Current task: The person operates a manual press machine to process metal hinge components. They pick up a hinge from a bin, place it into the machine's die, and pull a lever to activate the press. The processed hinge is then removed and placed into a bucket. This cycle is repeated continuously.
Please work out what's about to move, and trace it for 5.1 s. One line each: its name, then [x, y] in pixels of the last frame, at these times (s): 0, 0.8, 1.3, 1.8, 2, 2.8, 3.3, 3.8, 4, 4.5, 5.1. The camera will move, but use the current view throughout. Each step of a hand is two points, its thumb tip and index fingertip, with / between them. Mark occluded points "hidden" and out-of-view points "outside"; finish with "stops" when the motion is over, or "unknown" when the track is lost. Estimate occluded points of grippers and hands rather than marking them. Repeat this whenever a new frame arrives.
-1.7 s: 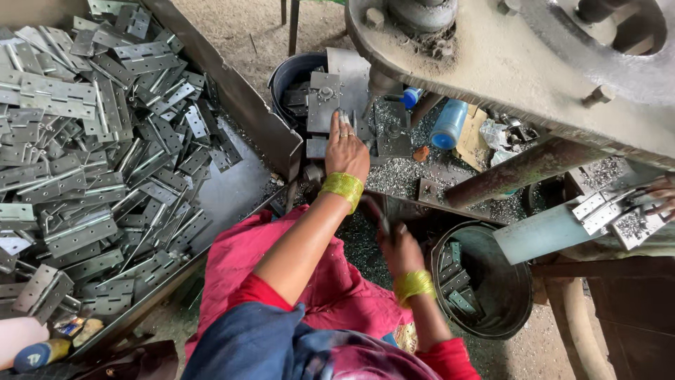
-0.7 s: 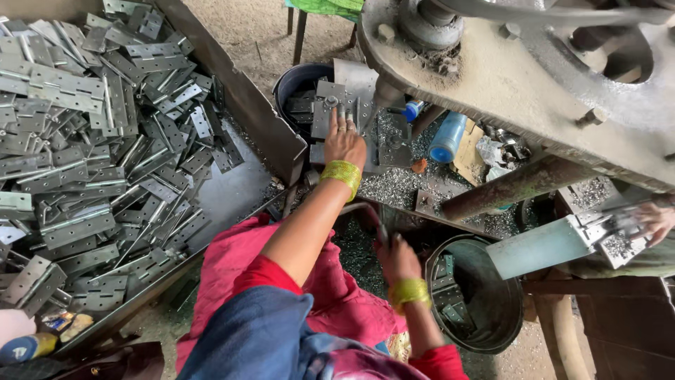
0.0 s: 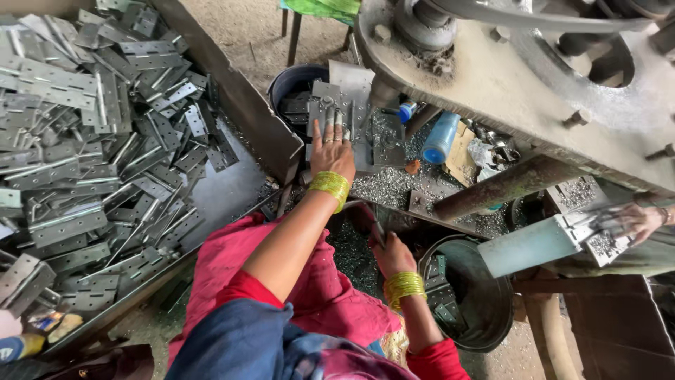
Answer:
bent metal press lever: [371, 216] [373, 216] [374, 219] [367, 201] [366, 182] [357, 196] [371, 202] [369, 193] [361, 210] stops
steel hinge: [341, 116] [354, 109] [358, 107] [355, 111] [355, 111] [355, 111] [355, 111] [355, 111] [354, 97] [356, 88] [352, 68]
steel hinge: hidden hidden hidden hidden [146, 176] [173, 197] [345, 163] [350, 135] [349, 131] [350, 121] [346, 112]
left hand: [343, 148]/[344, 125] [364, 140]/[359, 131] [364, 141]/[361, 125] [228, 221]/[235, 204] [167, 184]/[146, 166] [182, 201]/[187, 204] [353, 180]/[356, 166] [361, 154]/[346, 141] [362, 155]/[345, 142] [357, 142]/[347, 127] [348, 140]/[347, 131]
right hand: [370, 242]/[384, 241] [375, 241]/[388, 241] [376, 248]/[389, 245] [386, 233]/[405, 217] [385, 193]/[404, 194] [375, 219]/[387, 214] [381, 227]/[393, 218] [370, 217]/[386, 202] [365, 237]/[376, 235] [368, 236]/[379, 234] [366, 238]/[377, 240]

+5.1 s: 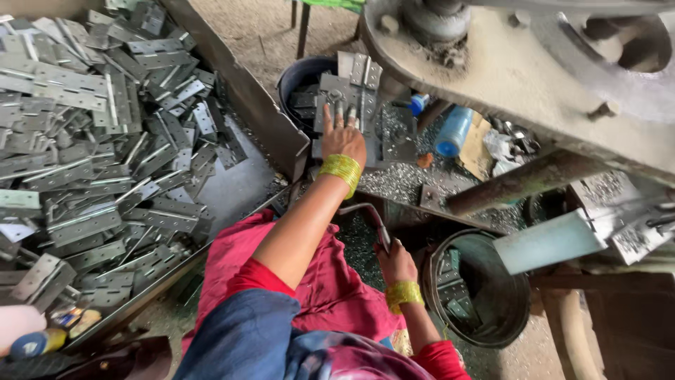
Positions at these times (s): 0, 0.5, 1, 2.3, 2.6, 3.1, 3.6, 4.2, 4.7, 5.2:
bent metal press lever: [373, 214] [375, 213] [386, 193] [375, 192] [372, 206] [376, 209] [377, 203] [379, 211] [359, 190] [363, 199]
steel hinge: [353, 110] [355, 97] [369, 63] [369, 63] [369, 63] hidden hidden hidden hidden hidden
steel hinge: hidden hidden [375, 159] [353, 114] [355, 116] [353, 113] [352, 100] [341, 115] [355, 89] [355, 89]
left hand: [356, 142]/[355, 132] [364, 126]/[360, 116] [369, 156]/[381, 148] [369, 142]/[352, 140] [357, 142]/[355, 129] [360, 145]/[356, 132] [355, 138]/[354, 126] [354, 148]/[356, 127] [177, 215]/[171, 209] [192, 219]/[192, 219]
right hand: [377, 246]/[389, 247] [377, 246]/[388, 246] [405, 204]/[427, 181] [384, 225]/[400, 223] [379, 240]/[390, 238] [382, 235]/[395, 236] [380, 235]/[393, 233] [382, 245]/[394, 243] [384, 200]/[403, 194] [382, 215]/[392, 213]

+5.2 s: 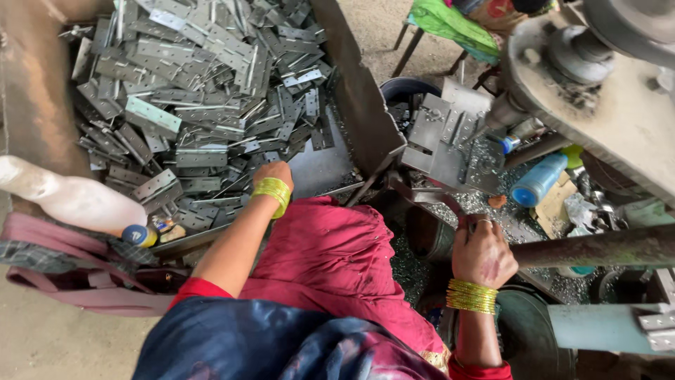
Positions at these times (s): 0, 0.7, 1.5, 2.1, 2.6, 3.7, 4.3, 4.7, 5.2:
bent metal press lever: [448, 201] [451, 203] [440, 219] [438, 223] [440, 220] [441, 222] [436, 229] [471, 221] [476, 217]
steel hinge: [272, 161] [444, 150] [447, 142] [456, 132] [461, 120] [460, 115] [459, 115] hidden hidden
steel hinge: hidden hidden hidden hidden hidden hidden hidden [431, 171] [452, 160]
left hand: [285, 176]/[284, 176] [449, 179]/[448, 154] [452, 166]/[444, 140] [461, 159]/[452, 139] [457, 152]/[449, 145] [457, 146]/[452, 135] [456, 146]/[453, 134] [432, 198]/[442, 181] [479, 177]/[466, 162]
right hand: [463, 221]/[473, 223] [442, 228]/[464, 223] [438, 246]/[452, 251] [435, 247]/[446, 253] [440, 246]/[454, 247] [437, 252]/[448, 259] [431, 256]/[443, 262] [492, 214]/[526, 204] [491, 214]/[527, 207]

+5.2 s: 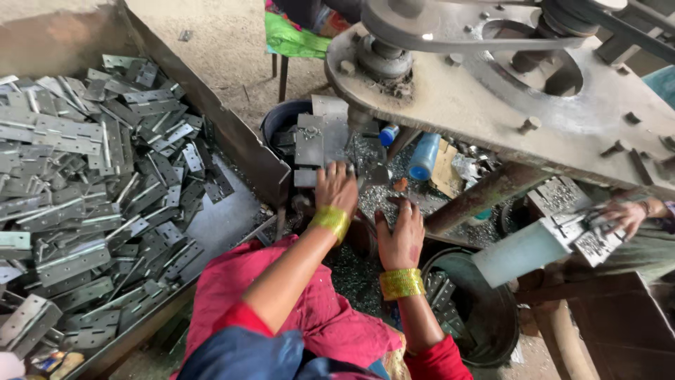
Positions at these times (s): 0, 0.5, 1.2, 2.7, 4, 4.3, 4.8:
bent metal press lever: [365, 220] [354, 224] [351, 223] [339, 208] [278, 169] [284, 188] [282, 191]
steel hinge: [343, 169] [329, 152] [324, 136] [291, 124] stops
left hand: [361, 180]/[347, 170] [345, 169]/[327, 164] [335, 162]/[331, 160] [184, 266]/[185, 263] [147, 213]/[146, 209] [200, 239]/[185, 227] [119, 252]/[83, 225]
right hand: [376, 212]/[401, 195] [360, 247]/[373, 245] [359, 245]/[369, 248] [364, 210]/[374, 197] [296, 188]/[302, 184] [270, 235]/[278, 219] [277, 206]/[295, 201]

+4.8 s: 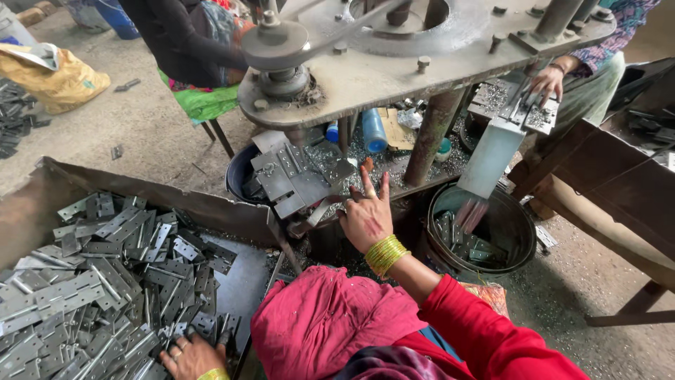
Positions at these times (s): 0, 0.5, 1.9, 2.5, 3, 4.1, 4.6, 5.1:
bent metal press lever: [335, 201] [330, 194] [357, 177] [378, 170] [386, 195] [383, 188] [383, 191] [384, 172]
steel hinge: [292, 161] [292, 161] [292, 161] [292, 161] [323, 114] [314, 86] [314, 86] hidden
steel hinge: hidden hidden [278, 269] [339, 155] [337, 142] [322, 131] [319, 124] hidden
left hand: [226, 336]/[186, 332] [214, 312]/[207, 319] [266, 269]/[264, 265] [354, 169]/[344, 169] [349, 153]/[342, 157] [337, 145]/[330, 144] [334, 138]/[324, 130] [360, 150]/[359, 141]
right hand: [340, 213]/[349, 203] [347, 202]/[355, 199] [378, 188]/[382, 181] [403, 184]/[406, 175] [414, 206]/[415, 196] [412, 208]/[418, 202] [414, 213]/[418, 209] [412, 174]/[413, 172]

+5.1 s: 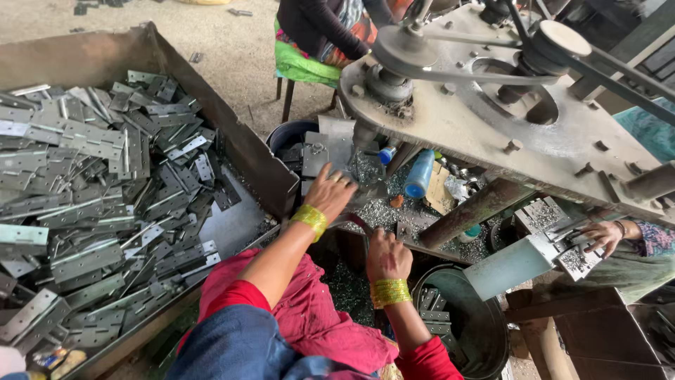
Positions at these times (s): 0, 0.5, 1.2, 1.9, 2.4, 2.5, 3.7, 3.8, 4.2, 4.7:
bent metal press lever: [356, 220] [360, 225] [359, 244] [357, 243] [362, 237] [365, 235] [362, 220] stops
steel hinge: [346, 182] [339, 183] [339, 172] [336, 166] [336, 153] [340, 151] [334, 154] stops
left hand: [346, 187]/[352, 179] [347, 200]/[339, 195] [344, 186]/[336, 185] [339, 183]/[334, 187] [338, 170]/[336, 162] [344, 166]/[339, 155] [225, 281]/[201, 261] [218, 282]/[195, 263] [204, 262]/[181, 250] [179, 242]/[172, 222]
right hand: [377, 238]/[381, 237] [375, 240]/[381, 237] [372, 265]/[378, 255] [370, 271]/[379, 260] [370, 262]/[378, 260] [375, 258]/[383, 255] [330, 356]/[330, 326] [313, 355]/[312, 325] [294, 238]/[296, 203] [306, 214]/[310, 176]

